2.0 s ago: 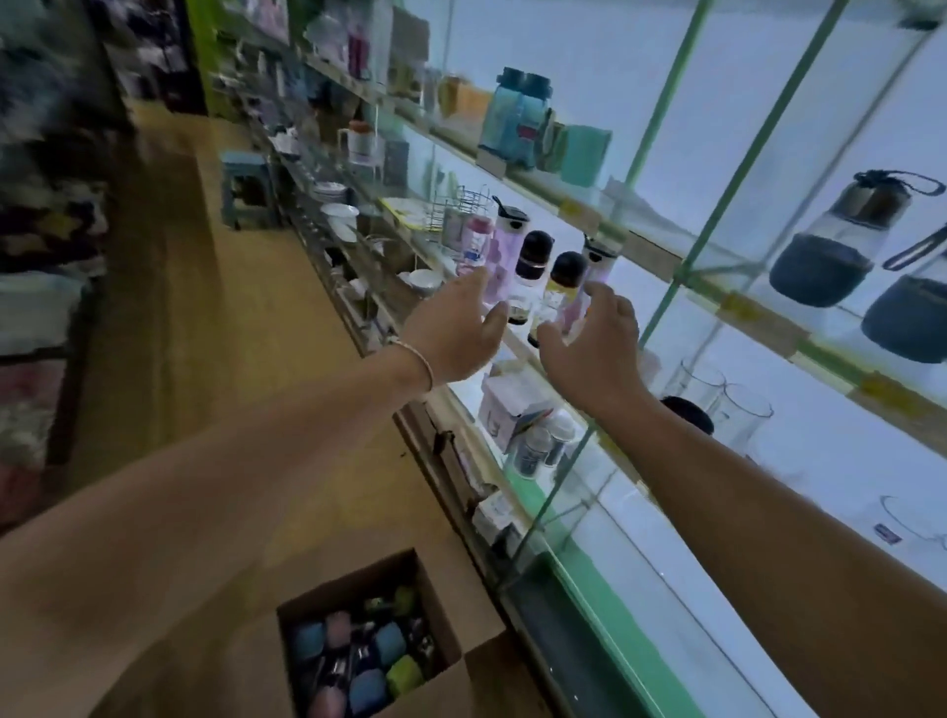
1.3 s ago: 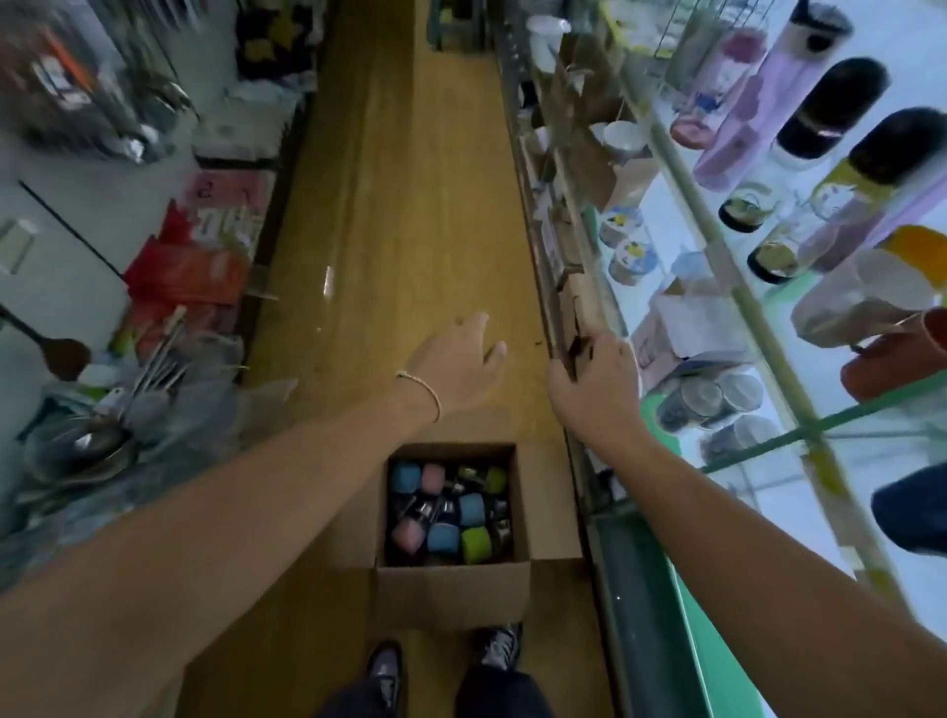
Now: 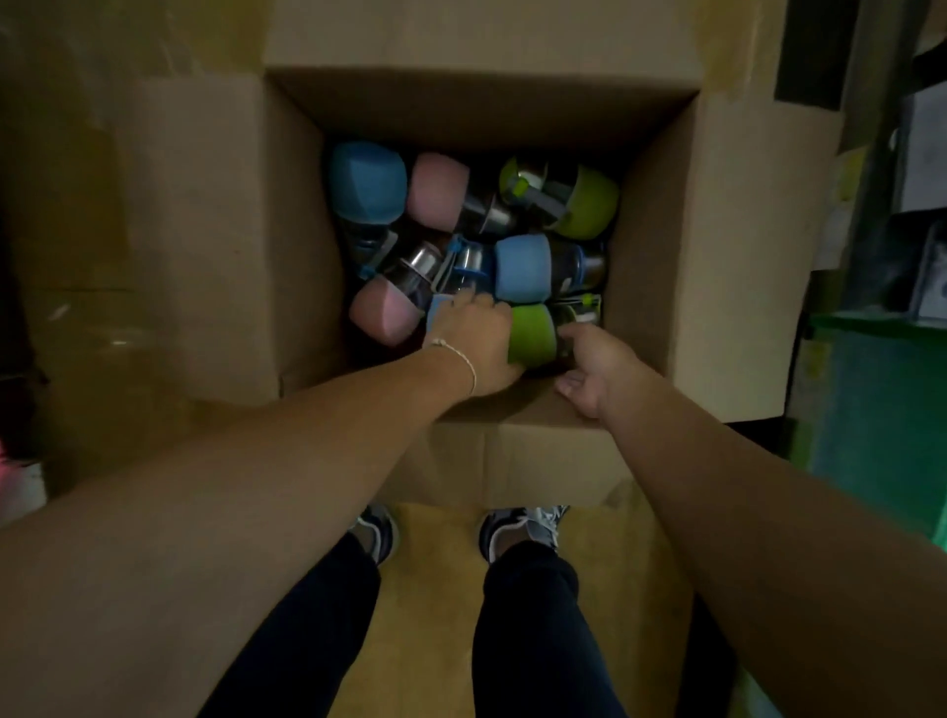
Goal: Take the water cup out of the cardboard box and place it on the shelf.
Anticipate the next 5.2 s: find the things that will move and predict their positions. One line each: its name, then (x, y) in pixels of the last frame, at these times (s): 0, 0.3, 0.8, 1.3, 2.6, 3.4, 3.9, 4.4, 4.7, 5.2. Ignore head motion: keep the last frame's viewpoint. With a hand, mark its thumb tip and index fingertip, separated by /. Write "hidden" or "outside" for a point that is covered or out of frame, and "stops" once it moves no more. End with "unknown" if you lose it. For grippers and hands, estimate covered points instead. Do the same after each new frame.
glass bottle with green sleeve: (545, 332) (552, 331) (556, 335) (779, 392) hidden hidden hidden hidden hidden hidden
left hand: (523, 362)/(500, 318) (542, 346)/(515, 314) (548, 374)/(513, 317) (805, 601)/(610, 378) unknown
right hand: (553, 329)/(569, 346) (534, 307)/(526, 323) (533, 311)/(528, 324) (788, 350)/(706, 379) unknown

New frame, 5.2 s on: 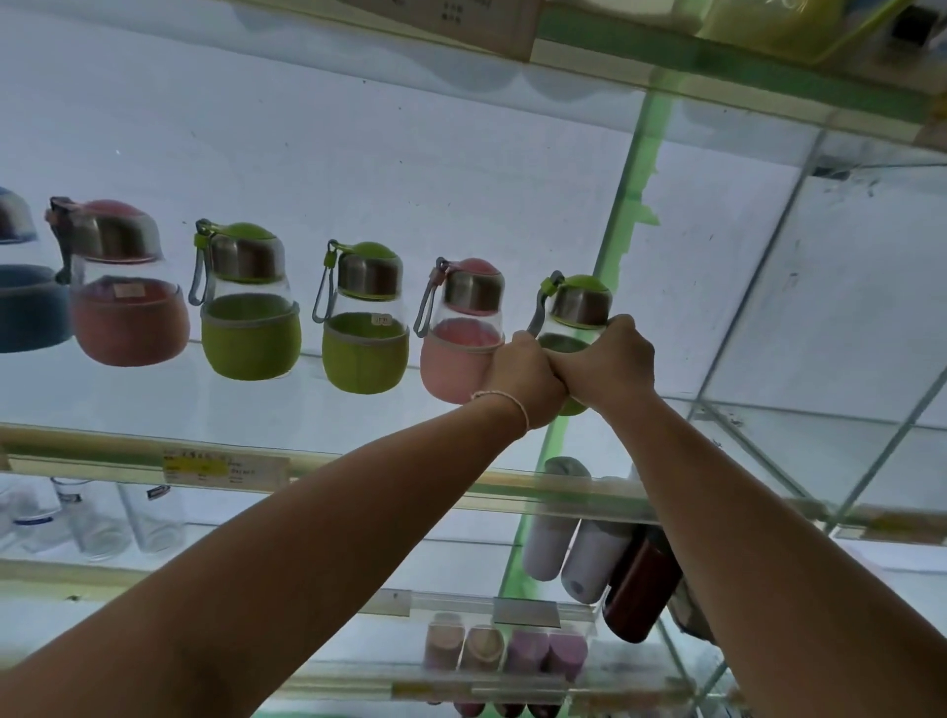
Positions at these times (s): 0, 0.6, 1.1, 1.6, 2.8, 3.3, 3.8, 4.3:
left hand: (550, 373)/(535, 355) (551, 371)/(543, 376) (399, 365)/(396, 351) outside unknown
right hand: (533, 345)/(595, 330) (529, 348)/(607, 327) (414, 316)/(469, 261) outside unknown

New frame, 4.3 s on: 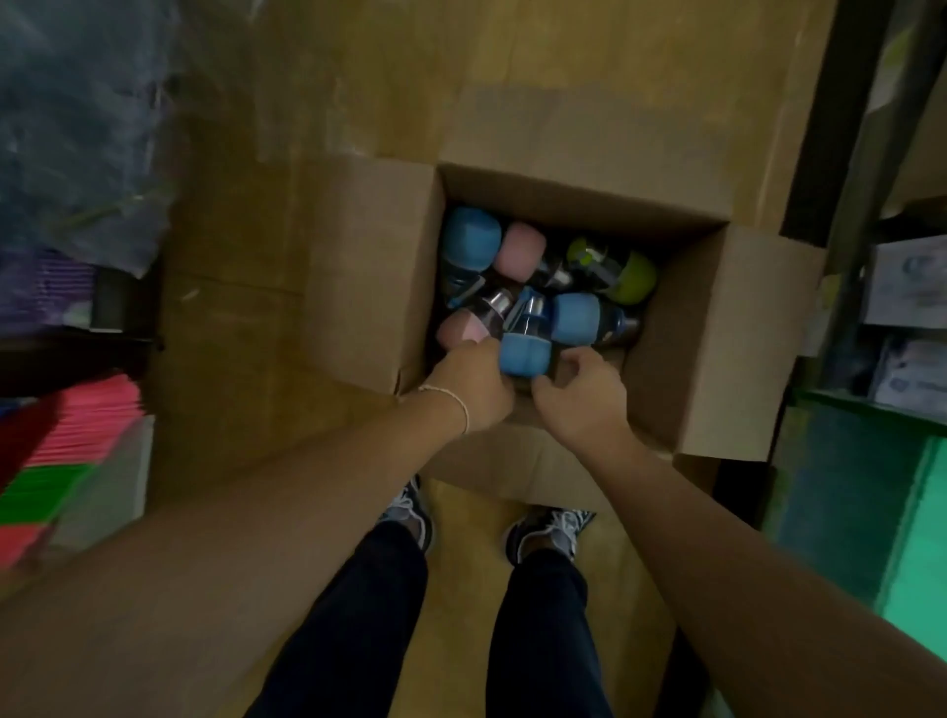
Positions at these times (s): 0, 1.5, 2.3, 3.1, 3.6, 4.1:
glass bottle with pink sleeve: (473, 321) (473, 335) outside hidden hidden hidden
left hand: (506, 376)/(498, 356) (479, 353)/(452, 334) outside unknown
right hand: (538, 375)/(566, 351) (456, 331)/(468, 349) outside unknown

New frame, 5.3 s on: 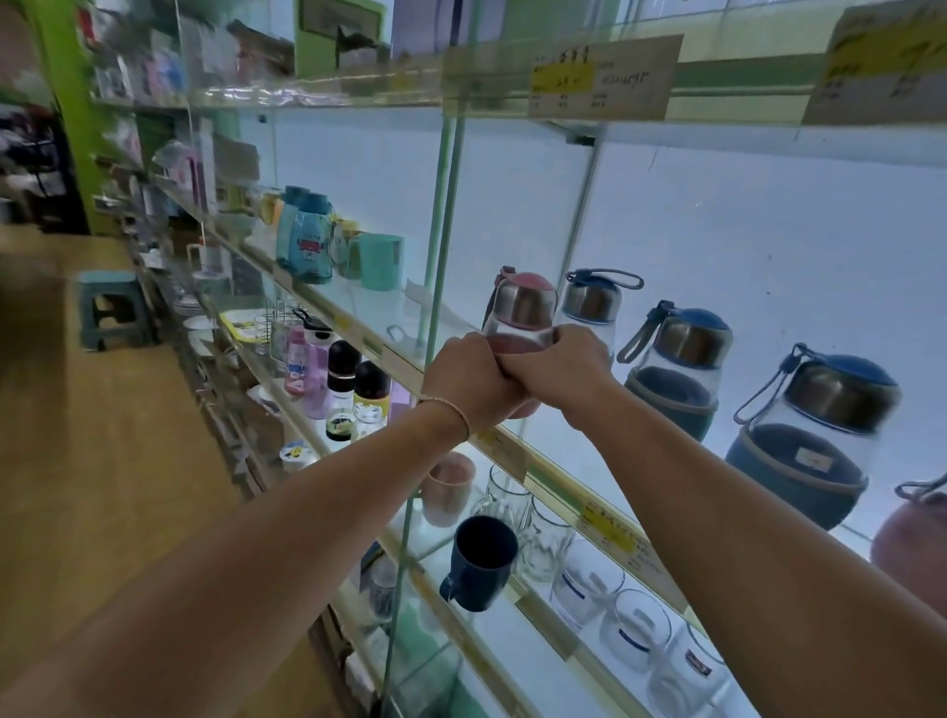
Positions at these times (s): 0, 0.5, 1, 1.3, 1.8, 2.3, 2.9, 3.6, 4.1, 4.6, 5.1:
left hand: (528, 377)/(500, 369) (514, 369)/(499, 364) (442, 347)/(427, 331) (292, 340)/(266, 299) (9, 492)/(2, 489) outside outside outside outside outside outside
right hand: (493, 350)/(534, 343) (495, 341)/(548, 343) (444, 317)/(497, 274) (309, 322)/(364, 278) (115, 477)/(162, 443) outside outside outside outside outside outside

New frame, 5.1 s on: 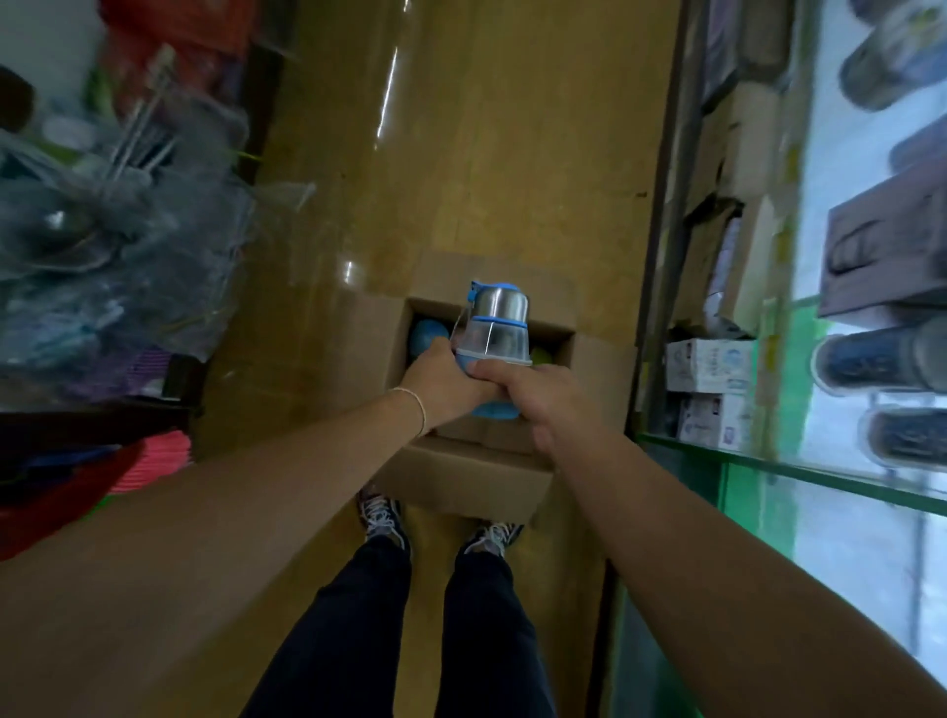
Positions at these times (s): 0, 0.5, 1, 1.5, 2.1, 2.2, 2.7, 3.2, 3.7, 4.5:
glass bottle with blue sleeve: (494, 351) (657, 291) hidden hidden hidden hidden hidden hidden hidden hidden
left hand: (509, 392)/(475, 362) (675, 389)/(593, 301) unknown
right hand: (464, 371)/(488, 372) (594, 340)/(630, 330) unknown

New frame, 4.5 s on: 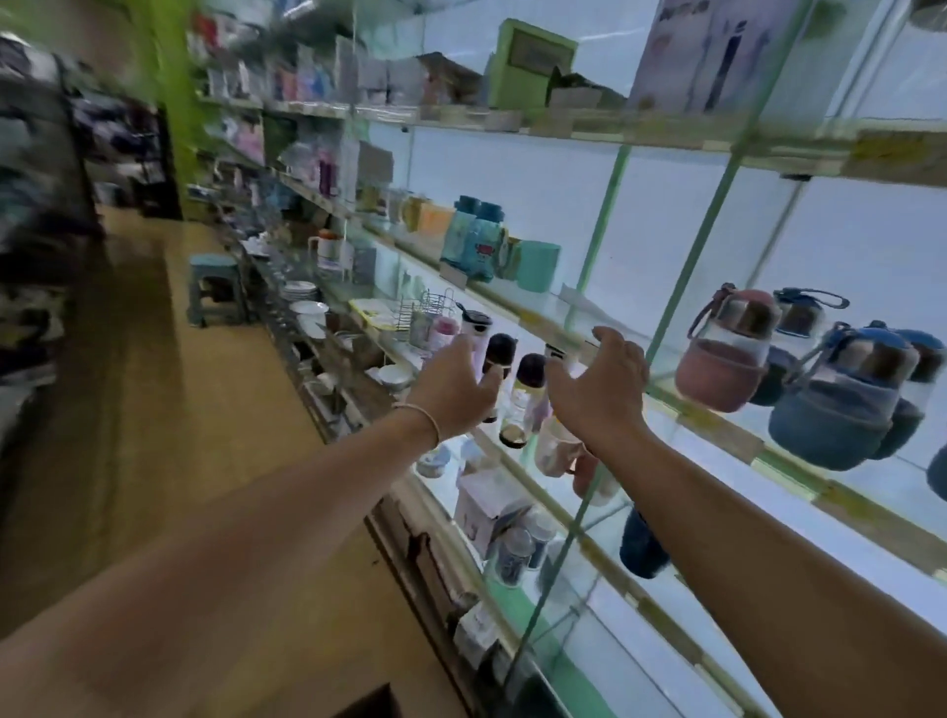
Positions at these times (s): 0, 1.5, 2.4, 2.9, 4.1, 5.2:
glass bottle with blue sleeve: outside outside outside outside (376, 661) (608, 356)
left hand: (497, 366)/(480, 350) outside outside outside (394, 688)/(351, 687) (634, 425)/(568, 382)
right hand: (555, 359)/(595, 332) outside outside outside (355, 662)/(371, 666) (582, 358)/(611, 371)

